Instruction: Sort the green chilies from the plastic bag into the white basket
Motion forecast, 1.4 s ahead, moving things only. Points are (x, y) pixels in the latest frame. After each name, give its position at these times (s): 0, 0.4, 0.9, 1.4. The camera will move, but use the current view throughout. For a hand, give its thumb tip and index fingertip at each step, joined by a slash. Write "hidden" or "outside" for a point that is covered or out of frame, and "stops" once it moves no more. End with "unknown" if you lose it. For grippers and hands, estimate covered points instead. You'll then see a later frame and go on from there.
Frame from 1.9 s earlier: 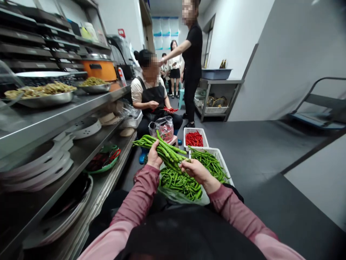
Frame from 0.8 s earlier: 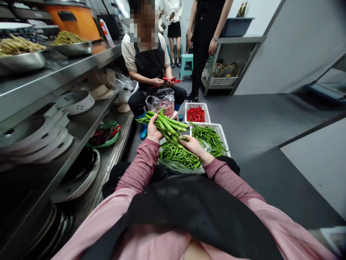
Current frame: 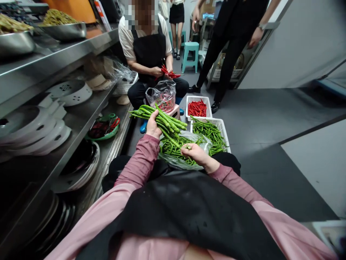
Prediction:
bunch of green chilies: (163, 121) (169, 128) (191, 104) (209, 122)
left hand: (157, 111)/(159, 112) (166, 116)/(167, 118) (195, 108)/(193, 105) (208, 126)/(207, 122)
right hand: (182, 148)/(182, 154) (178, 159)/(174, 159) (180, 155)/(179, 156) (178, 164)/(177, 164)

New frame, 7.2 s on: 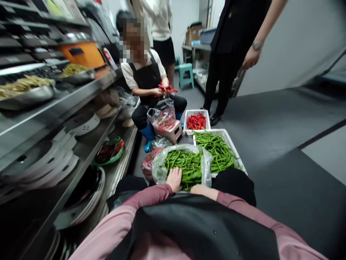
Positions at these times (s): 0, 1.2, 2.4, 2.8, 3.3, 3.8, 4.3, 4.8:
bunch of green chilies: hidden (183, 166) (173, 160) (170, 159) (170, 162) (170, 164) (172, 165) (173, 166)
left hand: (179, 182)/(180, 168) (182, 175)/(185, 168) (174, 162)/(180, 154) (174, 163)/(178, 153) (170, 166)/(175, 155) (170, 167)/(175, 159) (173, 170)/(178, 162) (179, 171)/(180, 161)
right hand: (192, 194)/(193, 198) (193, 191)/(196, 193) (184, 151)/(184, 150) (180, 162)/(178, 157) (187, 162)/(187, 164) (173, 163)/(170, 159) (173, 166)/(173, 166) (177, 166)/(176, 167)

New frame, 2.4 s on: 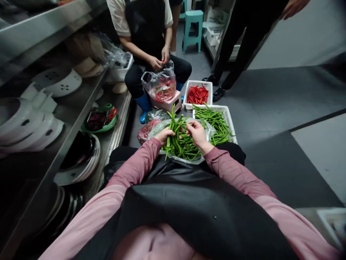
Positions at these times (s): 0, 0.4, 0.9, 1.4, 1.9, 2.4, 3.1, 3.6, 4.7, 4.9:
bunch of green chilies: (174, 133) (170, 132) (171, 135) (170, 136) (172, 138) (173, 138) (165, 135) (164, 128) (168, 129) (167, 127)
left hand: (175, 135)/(182, 128) (176, 136)/(179, 127) (170, 138)/(176, 128) (170, 140)/(175, 132) (173, 142)/(178, 135) (179, 144)/(180, 134) (166, 127)/(170, 123) (160, 116)/(164, 114) (167, 117)/(168, 113) (166, 117)/(167, 113)
right hand: (187, 125)/(187, 124) (181, 135)/(179, 131) (188, 136)/(187, 138) (174, 136)/(171, 132) (173, 138)/(174, 139) (177, 139)/(175, 140) (189, 131)/(188, 131) (180, 138)/(179, 143) (182, 141)/(185, 145) (184, 139)/(187, 146)

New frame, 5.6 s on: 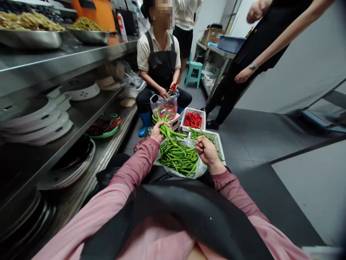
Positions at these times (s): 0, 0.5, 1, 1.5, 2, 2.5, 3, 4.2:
bunch of green chilies: (165, 131) (171, 132) (169, 134) (169, 138) (177, 141) (174, 135) (178, 136) (179, 140)
left hand: (164, 122)/(167, 119) (170, 124)/(172, 122) (166, 124)/(169, 122) (168, 128)/(173, 125) (176, 132)/(179, 127) (171, 127)/(175, 125) (174, 127)/(176, 126) (175, 132)/(176, 132)
right hand: (200, 137)/(199, 142) (175, 141)/(174, 142) (178, 142)/(177, 146) (181, 142)/(182, 144) (184, 142)/(182, 146) (184, 145)/(182, 146) (183, 142)/(180, 146) (178, 148)/(177, 151)

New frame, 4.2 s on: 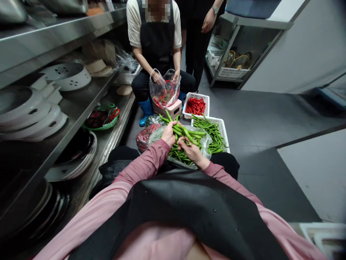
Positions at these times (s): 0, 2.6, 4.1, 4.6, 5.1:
bunch of green chilies: (182, 131) (225, 114) hidden hidden hidden
left hand: (177, 122)/(178, 123) (218, 122)/(217, 118) (186, 149)/(186, 147) (181, 143)/(183, 141) (175, 144)/(177, 142)
right hand: (180, 140)/(180, 143) (218, 123)/(221, 119) (191, 159)/(191, 154) (190, 157)/(190, 151) (201, 138)/(203, 135)

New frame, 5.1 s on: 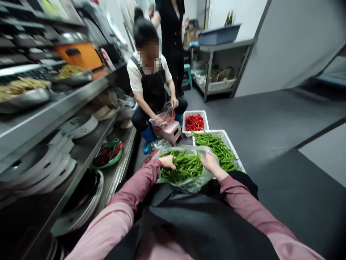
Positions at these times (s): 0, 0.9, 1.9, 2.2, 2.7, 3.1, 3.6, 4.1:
bunch of green chilies: (178, 160) (176, 149) (175, 148) (175, 148) (180, 154) (182, 155) (182, 151) (172, 145)
left hand: (174, 168)/(177, 165) (176, 161)/(178, 158) unknown
right hand: (200, 156)/(202, 152) (186, 143)/(187, 143) (195, 143)/(193, 144) (196, 145)/(194, 143) (191, 146)/(193, 147) (199, 143)/(198, 143) (194, 146)/(192, 144) unknown

